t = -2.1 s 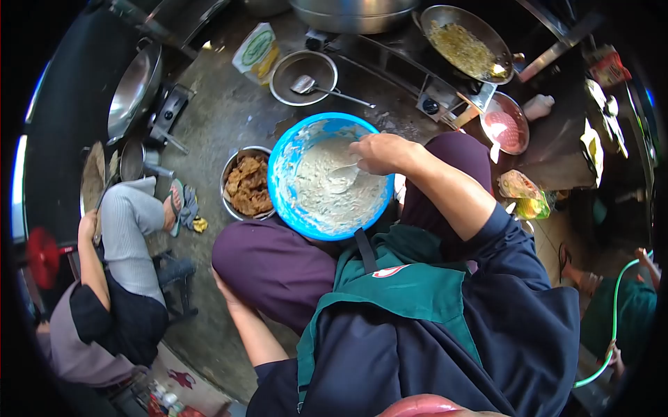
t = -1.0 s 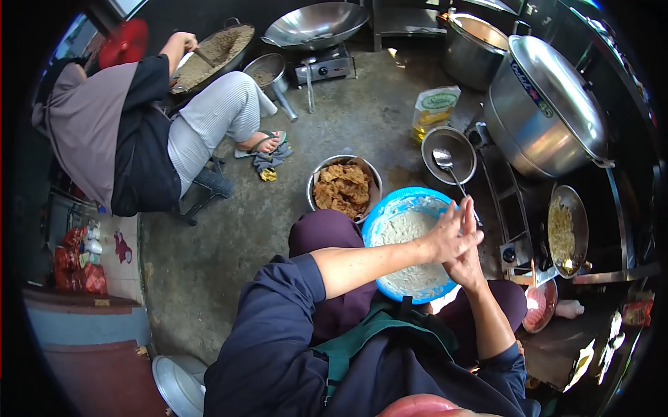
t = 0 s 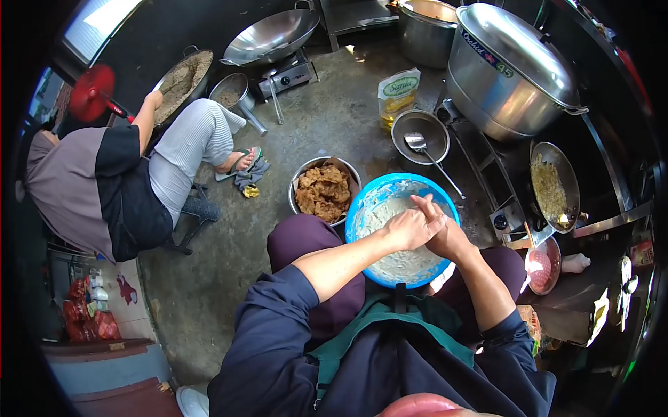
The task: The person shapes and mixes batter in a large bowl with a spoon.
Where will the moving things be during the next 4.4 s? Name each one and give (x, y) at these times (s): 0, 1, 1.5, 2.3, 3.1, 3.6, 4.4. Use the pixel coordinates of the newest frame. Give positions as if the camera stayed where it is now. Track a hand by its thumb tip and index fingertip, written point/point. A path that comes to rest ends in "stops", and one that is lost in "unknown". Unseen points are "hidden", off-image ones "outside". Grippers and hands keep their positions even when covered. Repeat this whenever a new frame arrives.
left hand: (444, 218)/(428, 215) (451, 236)/(445, 232) (428, 253)/(425, 247) (423, 253)/(421, 251) (426, 252)/(422, 248) (426, 253)/(423, 248) (432, 255)/(428, 248)
right hand: (421, 231)/(417, 198) (432, 233)/(427, 203) (426, 239)/(422, 209) (424, 246)/(419, 216) (425, 250)/(418, 217) (425, 244)/(419, 219) (429, 249)/(426, 227)

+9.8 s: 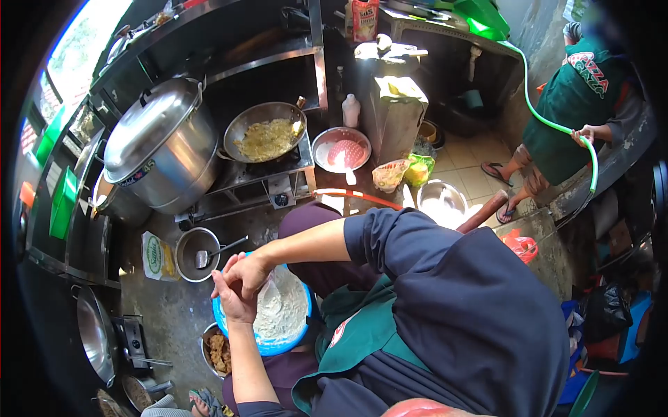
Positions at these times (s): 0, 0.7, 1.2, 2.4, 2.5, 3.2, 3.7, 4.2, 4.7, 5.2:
left hand: (210, 272)/(233, 255) (269, 208)/(282, 199) (277, 207)/(289, 194) (269, 219)/(273, 205) (268, 226)/(264, 219) (261, 298)/(250, 297) (194, 293)/(190, 281) (208, 288)/(201, 272) (211, 274)/(202, 277) (204, 273)/(208, 268)
right hand: (250, 300)/(215, 296) (279, 232)/(263, 234) (282, 227)/(269, 229) (272, 236)/(264, 244) (276, 242)/(258, 247) (234, 295)/(224, 303) (210, 306)/(172, 293) (219, 313)/(181, 293) (227, 288)/(208, 285) (224, 300)/(215, 301)

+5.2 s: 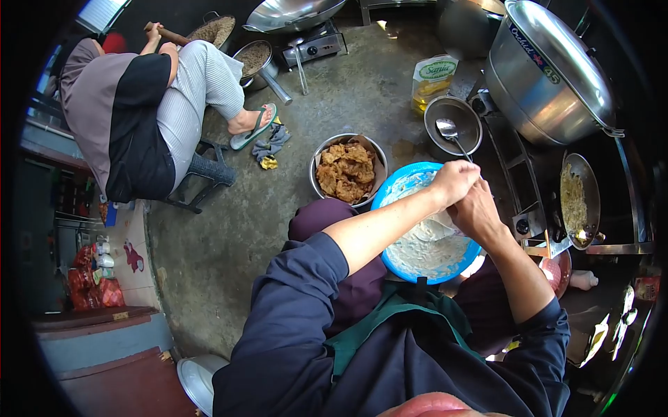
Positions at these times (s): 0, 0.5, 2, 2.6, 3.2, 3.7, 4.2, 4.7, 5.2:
left hand: (478, 172)/(479, 172) (474, 162)/(481, 172) (480, 180)/(471, 210) (479, 181)/(468, 208) (535, 242)/(537, 237) outside outside unknown
right hand: (452, 202)/(449, 190) (457, 196)/(452, 155) (461, 224)/(457, 184) (460, 218)/(456, 201) (461, 209)/(460, 177) (456, 215)/(452, 189) (455, 217)/(450, 190) stops

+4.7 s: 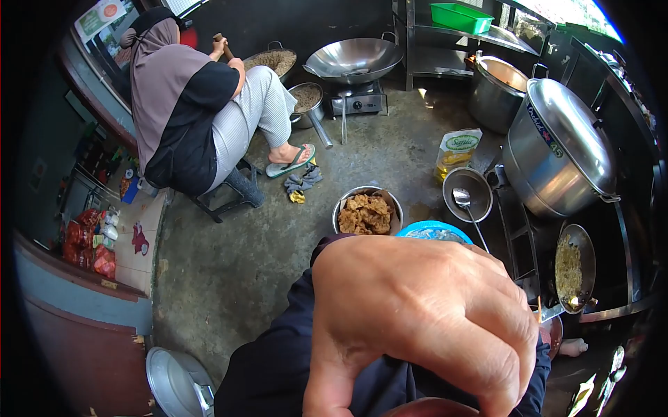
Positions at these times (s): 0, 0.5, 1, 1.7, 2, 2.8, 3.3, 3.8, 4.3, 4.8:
left hand: outside (361, 408)/(493, 403) (521, 365)/(552, 390) (486, 257)/(482, 247) (473, 222)/(471, 211) (477, 223)/(470, 226) (482, 225)/(469, 224) (490, 210)/(487, 229) (481, 215)/(486, 217) (481, 220)/(482, 218)
right hand: (450, 267)/(450, 246) (450, 266)/(450, 245) (453, 267)/(454, 249) (439, 256)/(436, 247) (448, 248)/(451, 227) (461, 233)/(467, 211) (461, 235)/(467, 216) (466, 224)/(482, 198) (470, 225)/(487, 197) (468, 228)/(479, 198)

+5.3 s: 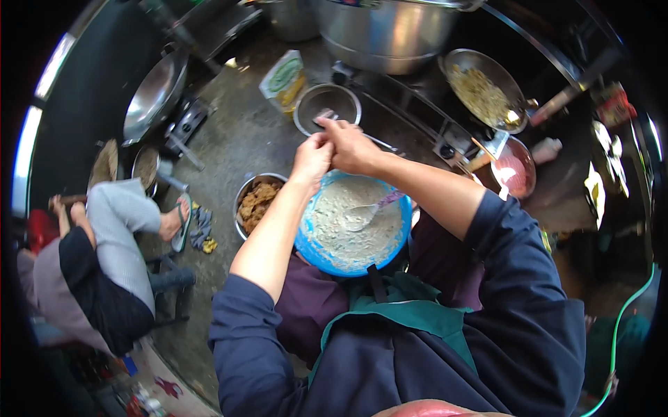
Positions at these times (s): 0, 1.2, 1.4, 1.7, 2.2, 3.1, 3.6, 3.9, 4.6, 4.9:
left hand: (334, 138)/(337, 135) (337, 139)/(342, 137) (337, 141)/(343, 139) (336, 140)/(344, 142) (339, 143)/(346, 144) (343, 148)/(347, 147) (343, 177)/(327, 133) (347, 184)/(337, 139) (330, 181)/(333, 149) (330, 182)/(333, 154)
right hand: (330, 156)/(321, 120) (328, 165)/(314, 139) (328, 169)/(316, 142) (328, 172)/(316, 144) (329, 176)/(317, 149) (332, 176)/(317, 150) (347, 152)/(335, 131) (340, 143)/(326, 129) (340, 158)/(327, 149) (342, 165)/(328, 154)

